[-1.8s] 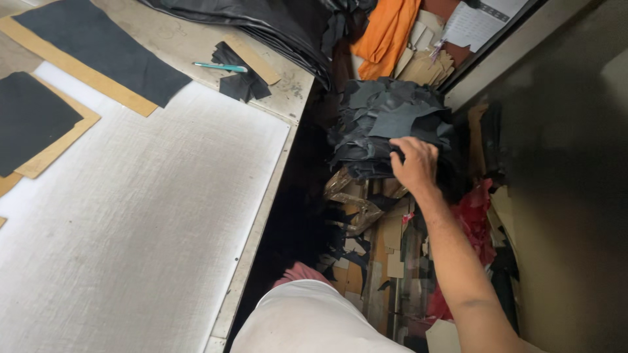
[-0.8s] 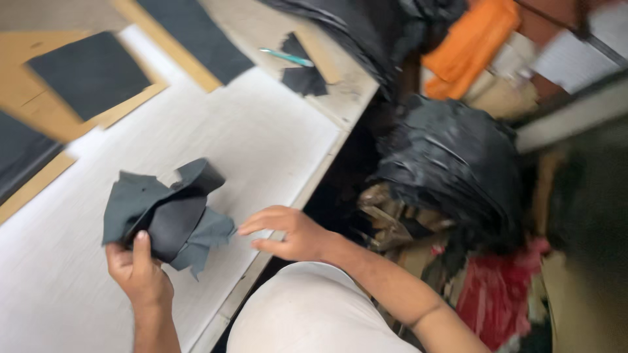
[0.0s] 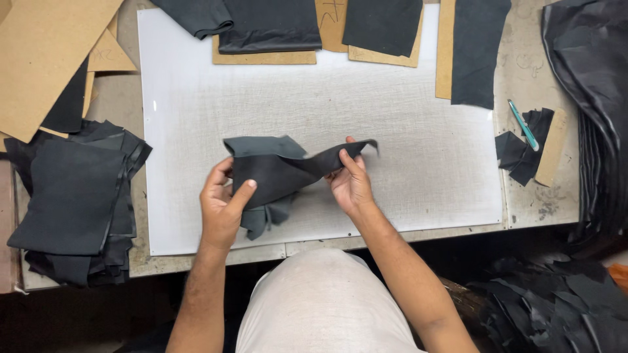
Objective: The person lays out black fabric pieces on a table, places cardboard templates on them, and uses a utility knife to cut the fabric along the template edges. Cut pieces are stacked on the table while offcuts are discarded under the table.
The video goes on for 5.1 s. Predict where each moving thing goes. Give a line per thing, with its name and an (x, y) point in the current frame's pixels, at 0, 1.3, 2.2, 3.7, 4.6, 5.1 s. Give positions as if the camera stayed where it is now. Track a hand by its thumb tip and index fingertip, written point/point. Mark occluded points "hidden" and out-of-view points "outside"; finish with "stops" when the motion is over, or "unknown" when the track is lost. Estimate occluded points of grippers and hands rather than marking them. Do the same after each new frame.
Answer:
long narrow black leather strip: (277, 178) (347, 167) (344, 105) (323, 127) (71, 209) hidden
left hand: (252, 181)/(242, 158) (239, 179)/(240, 175) (212, 118)/(210, 93) (295, 211)/(299, 186) (54, 203)/outside unknown
right hand: (342, 148)/(345, 136) (447, 168)/(455, 167) (479, 124)/(481, 120) (372, 93)/(342, 87) (250, 229)/(237, 192) (360, 233)/(361, 222)

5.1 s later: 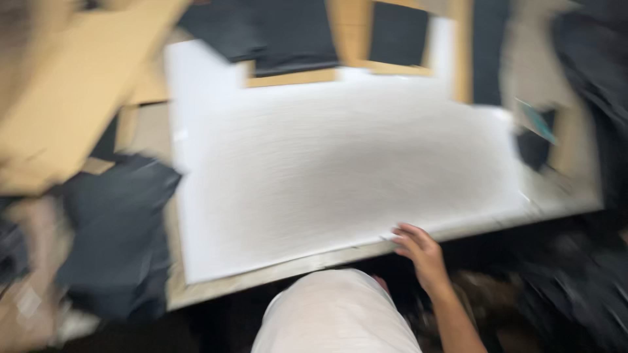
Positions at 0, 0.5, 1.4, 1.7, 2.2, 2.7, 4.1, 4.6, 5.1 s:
ragged black leather piece with arched cutout: hidden outside outside (433, 262) (363, 160) (343, 181) (328, 167) stops
right hand: (403, 236)/(400, 225) outside (587, 293)/(592, 289) (454, 230)/(458, 208) (401, 199)/(427, 166) (468, 175)/(448, 161) (426, 159)/(440, 142) (430, 146)/(434, 141) (435, 145)/(443, 136)

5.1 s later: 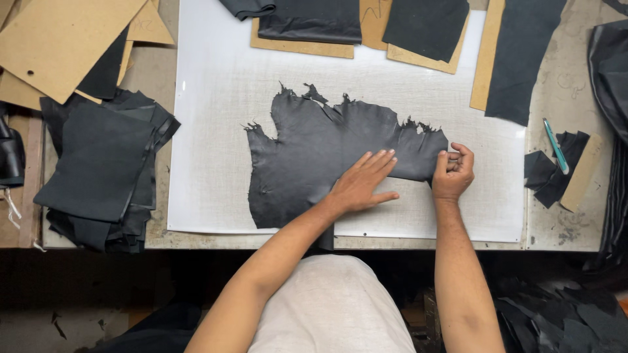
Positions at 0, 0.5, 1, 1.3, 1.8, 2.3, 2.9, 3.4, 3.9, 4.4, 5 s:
ragged black leather piece with arched cutout: (326, 152) (329, 149) (330, 154) (335, 150) (338, 148) (337, 152) (346, 153) (339, 156) (339, 156) (339, 156) (320, 179)
long tapered cardboard template: (487, 54) (487, 54) (487, 54) (487, 54) (487, 54) (487, 54) (487, 54) (502, 44) (499, 48) (519, 50) (386, 140)
long tapered black leather panel: (520, 57) (520, 57) (520, 57) (520, 57) (520, 57) (520, 57) (520, 57) (537, 42) (536, 31) (544, 40) (533, 60)
left hand: (396, 194)/(390, 154) (304, 170)/(286, 139) (305, 176)/(287, 142) (321, 218)/(316, 170) (362, 158)/(360, 125) (430, 204)/(422, 151) (321, 169)/(302, 138) (318, 168)/(301, 138) (318, 170)/(302, 141) (268, 174)/(257, 156) (269, 180)/(261, 183)
right hand: (442, 150)/(452, 143) (325, 225)/(330, 208) (341, 243)/(343, 225) (394, 232)/(396, 226) (435, 163)/(444, 170) (436, 151)/(444, 153) (452, 132)/(458, 133) (471, 106)/(516, 99) (500, 102)/(542, 89) (523, 98)/(524, 97) (464, 150)/(465, 138)

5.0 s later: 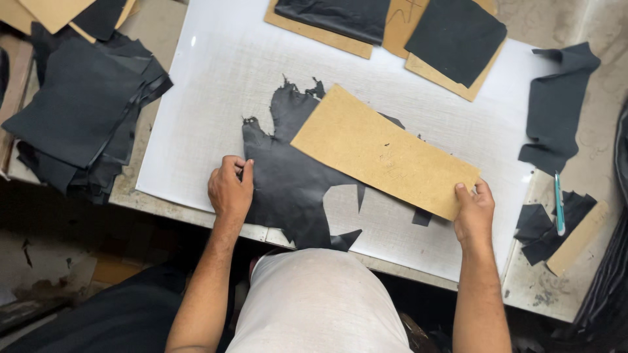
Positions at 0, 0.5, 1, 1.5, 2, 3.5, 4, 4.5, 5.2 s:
ragged black leather piece with arched cutout: (304, 176) (323, 159) (322, 160) (334, 136) (330, 137) hidden hidden hidden hidden
large frayed black leather piece with holes: hidden hidden hidden hidden hidden hidden outside outside (325, 162)
long tapered cardboard template: (385, 152) (434, 130) (490, 113) stops
left hand: (251, 164)/(242, 165) (256, 173)/(241, 153) (275, 111)/(263, 91) (323, 130)/(310, 88) (262, 185)/(261, 168) unknown
right hand: (461, 183)/(467, 171) (503, 181)/(520, 166) (433, 167)/(461, 146) (434, 153)/(456, 137) (361, 191)/(365, 185) (343, 292)/(350, 282) outside outside (443, 240)/(451, 228)

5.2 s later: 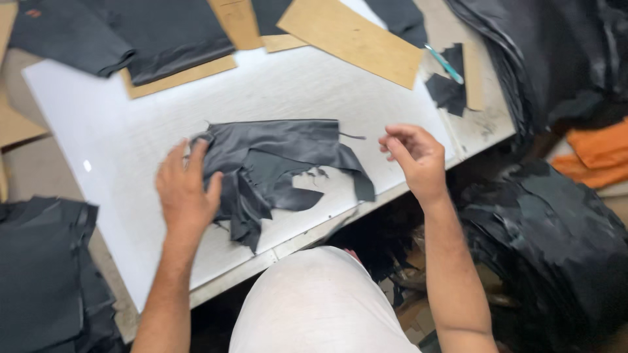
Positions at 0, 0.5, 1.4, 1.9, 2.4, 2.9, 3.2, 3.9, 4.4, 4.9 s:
large frayed black leather piece with holes: (270, 162) (260, 159) (255, 93) (199, 149) (202, 159) (239, 187) (251, 186) (239, 207) (221, 172) (226, 176)
left hand: (225, 176)/(205, 145) (202, 193)/(197, 188) (5, 53)/(20, 65) (175, 241)/(170, 251) (134, 252)/(141, 237) (126, 270)/(109, 274) (254, 184)/(238, 165) (228, 202)/(222, 197) (211, 166)/(196, 155) (208, 173)/(205, 160)
right hand: (386, 141)/(384, 130) (364, 142)/(364, 135) (297, 229)/(281, 204) (323, 150)/(321, 144) (343, 113)/(341, 107) (398, 127)/(397, 122) (348, 115)/(361, 100) (395, 147)/(388, 141) (346, 124)/(354, 101) (349, 140)/(356, 141)

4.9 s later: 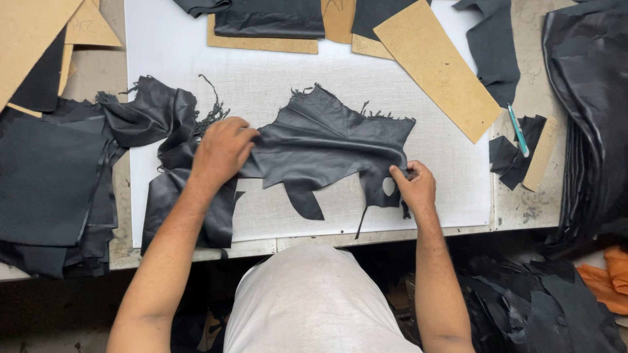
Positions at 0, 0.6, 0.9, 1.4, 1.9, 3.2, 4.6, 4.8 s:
long tapered cardboard template: (437, 69) (437, 69) (437, 69) (437, 69) (455, 57) (447, 75) stops
small square cardboard template with hole: (370, 47) (370, 47) (370, 47) (370, 47) (373, 31) (339, 158) (323, 161) (323, 161)
teal utility knife: (518, 131) (518, 131) (518, 131) (518, 131) (518, 131) (411, 175) (382, 190) (381, 190)
left hand: (251, 146)/(253, 132) (388, 196)/(377, 151) (374, 186)/(371, 143) (351, 213)/(356, 161) (375, 54)/(355, 42) (311, 193)/(295, 174) (292, 164)/(283, 140) (291, 163)/(282, 140)
right hand: (394, 168)/(400, 171) (417, 185)/(422, 176) (419, 152)/(423, 144) (441, 125)/(454, 107) (447, 106)/(472, 89) (399, 177)/(392, 165) (368, 188)/(367, 179) (369, 188)/(367, 180)

